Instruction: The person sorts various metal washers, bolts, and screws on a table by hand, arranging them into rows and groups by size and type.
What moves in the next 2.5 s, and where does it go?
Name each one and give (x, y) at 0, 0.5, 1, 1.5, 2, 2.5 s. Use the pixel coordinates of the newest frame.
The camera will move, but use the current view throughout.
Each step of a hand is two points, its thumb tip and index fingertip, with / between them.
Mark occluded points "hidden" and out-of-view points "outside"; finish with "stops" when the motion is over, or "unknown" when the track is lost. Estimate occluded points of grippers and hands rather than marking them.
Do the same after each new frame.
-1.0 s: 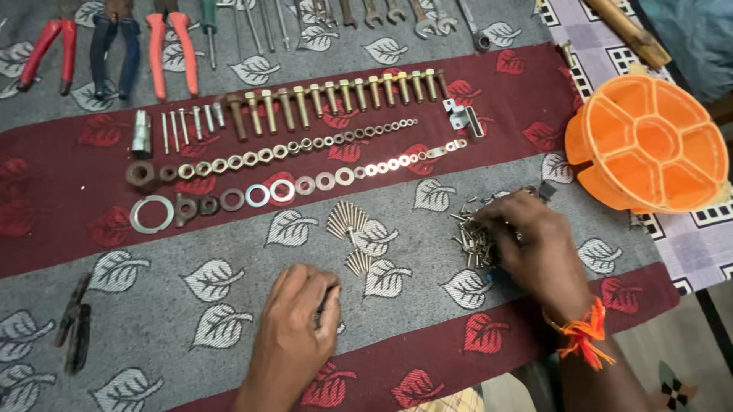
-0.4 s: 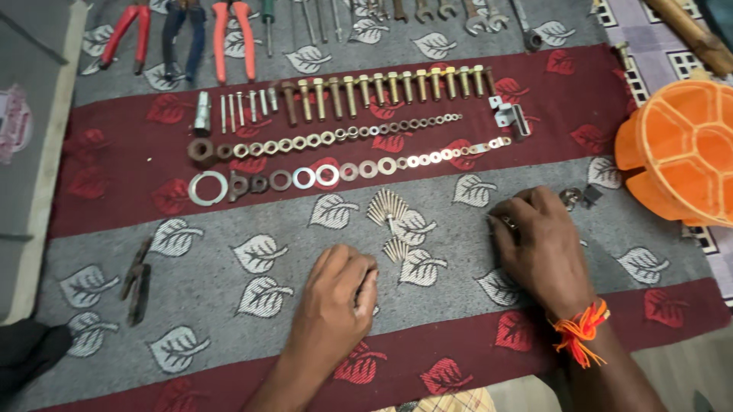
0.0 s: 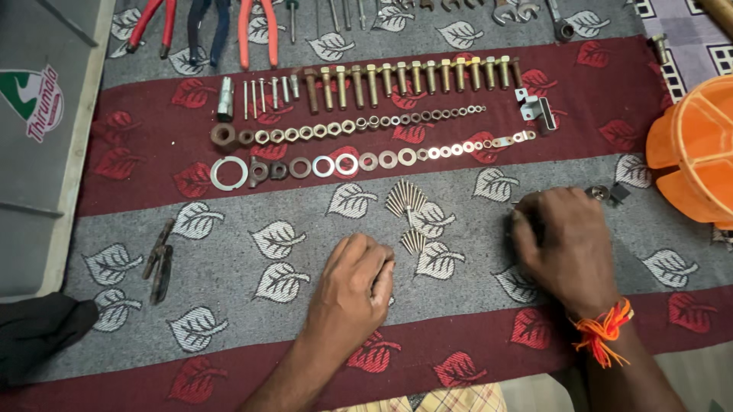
small silver screw: (514, 204) (442, 250) (435, 252) (433, 252) (432, 250) (430, 247)
left hand: (390, 267)/(388, 258) (411, 312)/(420, 292) (417, 307)/(429, 272) (419, 304)/(427, 266) (418, 300)/(425, 264) (419, 296)/(424, 260)
right hand: (517, 217)/(527, 209) (459, 255)/(450, 242) (450, 255)/(446, 233) (445, 255)/(445, 243) (448, 254)/(442, 239) (451, 255)/(438, 236)

